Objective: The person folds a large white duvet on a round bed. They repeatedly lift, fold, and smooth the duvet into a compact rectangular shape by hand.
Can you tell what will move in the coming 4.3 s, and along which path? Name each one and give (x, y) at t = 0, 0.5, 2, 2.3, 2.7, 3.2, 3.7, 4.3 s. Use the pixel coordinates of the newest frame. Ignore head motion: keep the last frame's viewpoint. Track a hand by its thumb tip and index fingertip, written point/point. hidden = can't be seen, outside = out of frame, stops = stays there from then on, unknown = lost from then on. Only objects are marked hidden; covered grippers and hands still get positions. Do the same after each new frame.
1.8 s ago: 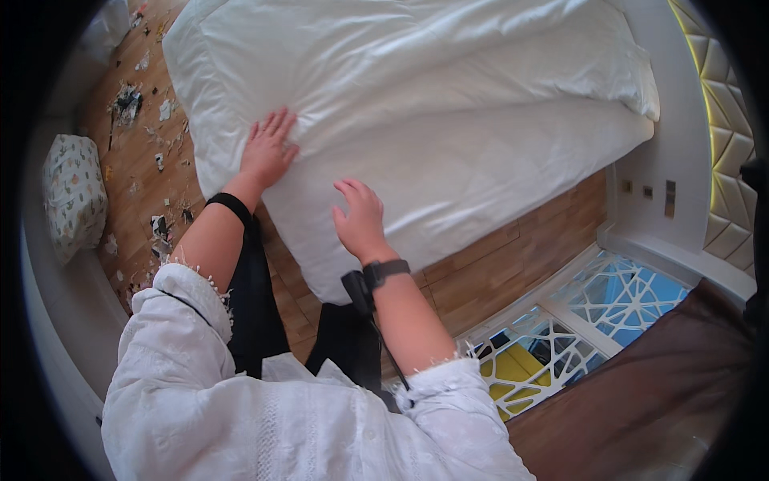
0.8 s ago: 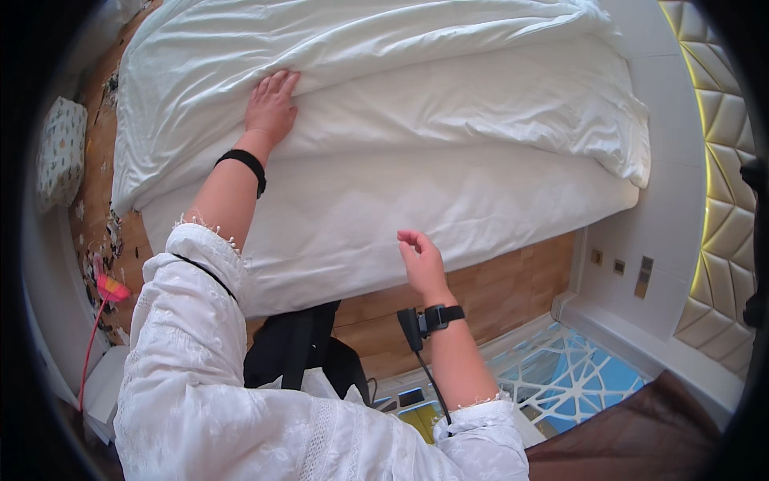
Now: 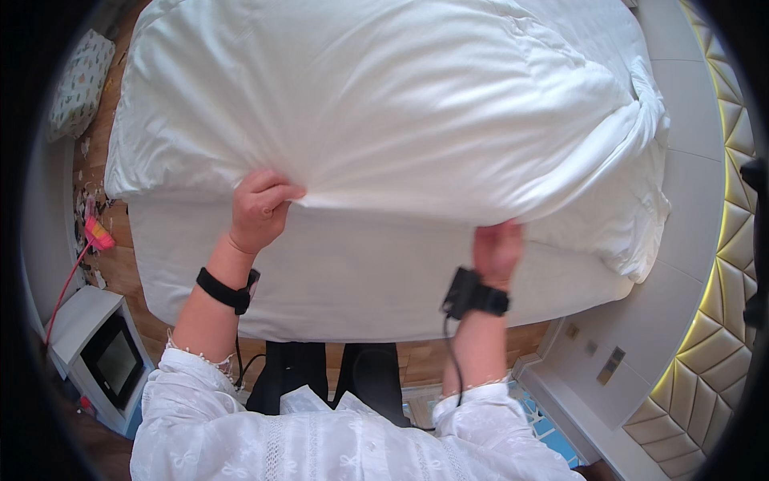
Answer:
large white duvet: (384, 108) (467, 131) (499, 141) (535, 154) (600, 193) (594, 185) (614, 195) (612, 205)
left hand: (284, 194)/(296, 193) (353, 209)/(364, 191) (448, 302)/(448, 301) (493, 297)/(497, 292) (580, 239)/(592, 225) (552, 250)/(564, 239) (588, 240)/(600, 232) (578, 245)/(589, 237)
right hand: (503, 210)/(503, 191) (515, 190)/(505, 185) (550, 237)/(546, 235) (570, 219)/(576, 219) (620, 196)/(614, 192) (614, 224)/(614, 222) (663, 201)/(659, 190) (637, 258)/(632, 251)

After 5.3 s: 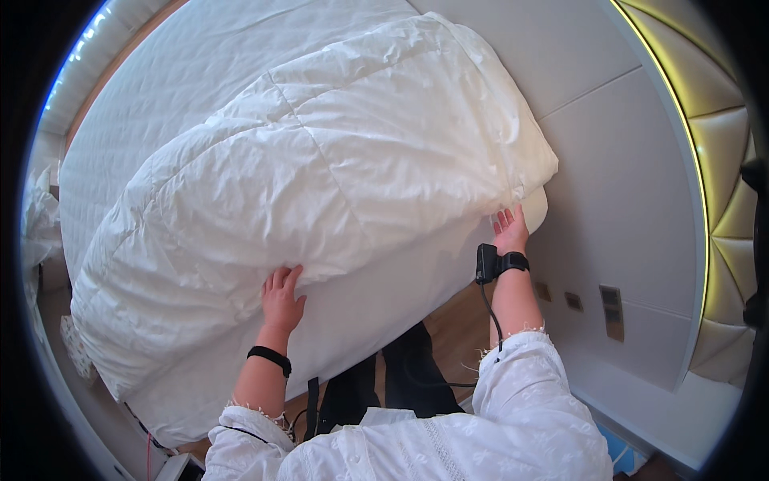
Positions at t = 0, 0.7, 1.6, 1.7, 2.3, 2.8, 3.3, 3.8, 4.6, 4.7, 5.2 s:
large white duvet: (318, 186) (350, 210) (428, 192) (461, 180) (443, 187) (425, 213) (439, 200) (438, 195) (418, 186) (434, 185) (442, 201)
left hand: (301, 297)/(299, 268) (271, 356)/(277, 352) (464, 59)/(465, 66) (495, 32)/(497, 36) (489, 44)/(494, 46) (470, 133)/(481, 135) (500, 106)/(508, 110) (492, 114)/(502, 115) (526, 82)/(536, 82) (517, 86)/(526, 90) (506, 126)/(520, 117)
right hand: (520, 205)/(513, 207) (525, 264)/(525, 260) (546, 218)/(544, 221) (556, 221)/(554, 225) (541, 218)/(539, 217) (520, 245)/(520, 234) (531, 218)/(533, 209) (540, 198)/(536, 189) (496, 96)/(484, 96) (530, 126)/(515, 127) (539, 247)/(538, 248)

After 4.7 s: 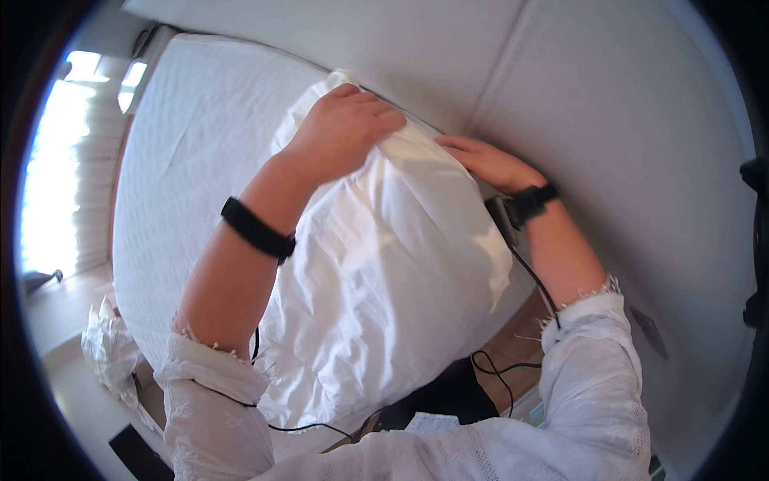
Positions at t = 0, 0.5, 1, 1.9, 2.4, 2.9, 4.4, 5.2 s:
large white duvet: (348, 295) (374, 292) (333, 297) (251, 377) (255, 378) (278, 361) (317, 364) (266, 354)
left hand: (372, 131)/(389, 127) (422, 160)/(438, 135) (393, 356)/(388, 330) (314, 415)/(315, 405) (303, 393)/(311, 382) (317, 413)/(318, 406) (338, 389)/(337, 381) (264, 408)/(270, 399)
right hand: (444, 157)/(431, 160) (531, 284)/(536, 279) (472, 322)/(470, 300) (400, 363)/(396, 347) (489, 355)/(490, 338) (445, 370)/(447, 355) (560, 237)/(543, 225) (373, 305)/(356, 282)

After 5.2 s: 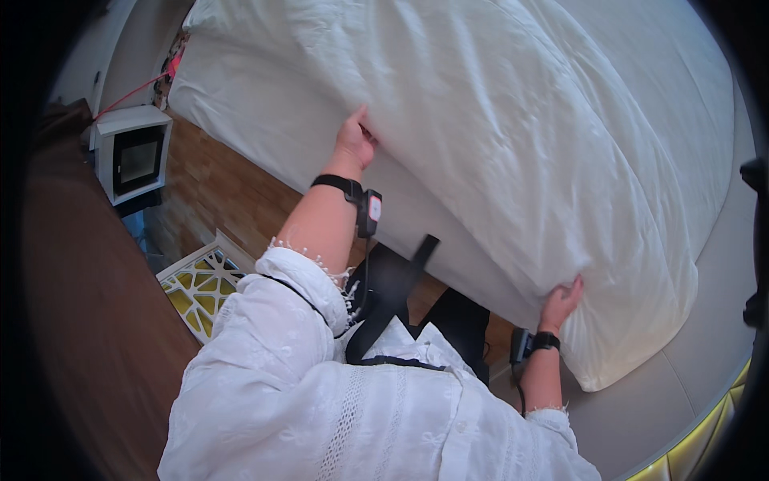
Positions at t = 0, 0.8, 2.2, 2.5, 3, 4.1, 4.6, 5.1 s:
large white duvet: (481, 132) (454, 97) (441, 66) (361, 41) (337, 65) (336, 35) (441, 66) (486, 128)
left hand: (362, 104)/(371, 106) (299, 50)/(306, 57) (309, 36)/(318, 39) (259, 32)/(267, 32) (219, 108)/(230, 105) (194, 74)/(201, 65) (329, 178)/(350, 187) (400, 28)/(438, 47)
right hand: (559, 285)/(576, 272) (502, 213)/(508, 178) (459, 163)/(450, 157) (452, 122)/(439, 112) (359, 186)/(354, 201) (326, 109)/(344, 87) (400, 107)/(409, 98) (355, 156)/(373, 141)

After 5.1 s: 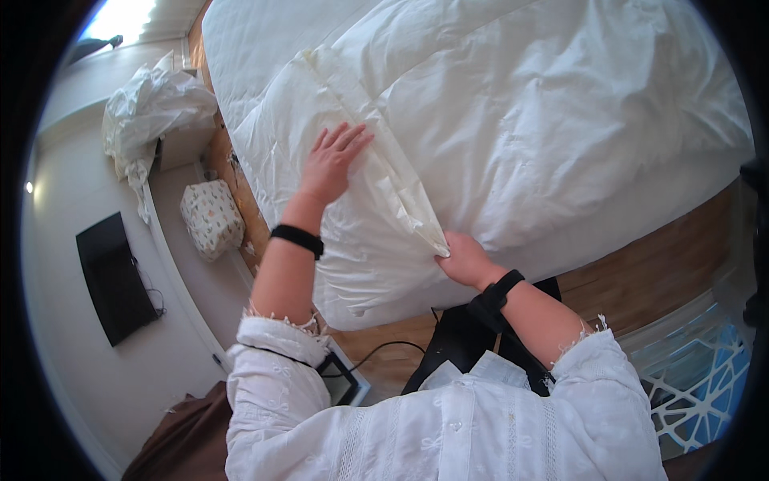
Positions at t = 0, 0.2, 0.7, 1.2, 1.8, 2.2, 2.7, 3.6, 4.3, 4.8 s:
large white duvet: (463, 138) (491, 129) (559, 107) (555, 116) (575, 91) (542, 88) (542, 88) (616, 82) (613, 75) (627, 109)
left hand: (340, 162)/(371, 138) (333, 117)/(375, 98) (420, 37)/(450, 18) (487, 85)/(475, 34) (505, 151)/(500, 118) (504, 224)/(503, 192) (432, 263)/(435, 231) (548, 231)/(547, 203) (597, 179)/(578, 178) (614, 192)/(610, 198)
right hand: (433, 261)/(432, 237) (464, 260)/(456, 244) (576, 245)/(582, 218) (506, 150)/(515, 118) (522, 174)/(521, 142) (537, 232)/(519, 206) (543, 248)/(528, 215) (678, 261)/(678, 243) (714, 221)/(708, 209) (713, 139)/(704, 146)

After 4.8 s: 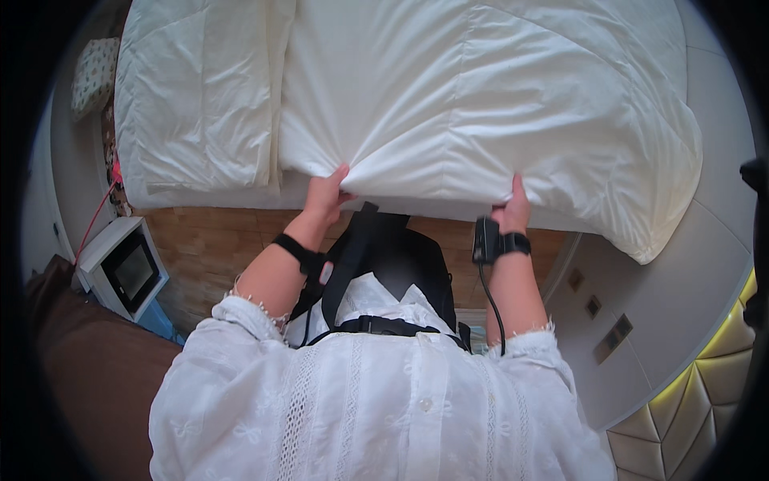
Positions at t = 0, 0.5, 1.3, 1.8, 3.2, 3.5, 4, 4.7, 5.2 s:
large white duvet: (402, 102) (433, 91) (501, 111) (497, 126) (594, 141) (620, 135) (513, 95) (501, 107) (489, 103)
left hand: (348, 163)/(351, 167) (347, 146)/(361, 138) (360, 117)/(376, 103) (369, 161)/(370, 168) (601, 217)/(604, 206) (624, 187)/(618, 179) (524, 159)/(516, 149) (475, 204)/(468, 175) (494, 190)/(502, 160)
right hand: (515, 179)/(503, 180) (574, 188)/(559, 172) (570, 188)/(562, 184) (545, 218)/(534, 224) (647, 260)/(634, 243) (667, 222)/(671, 209) (546, 244)/(533, 213) (575, 90)/(570, 60) (522, 87)/(506, 59)

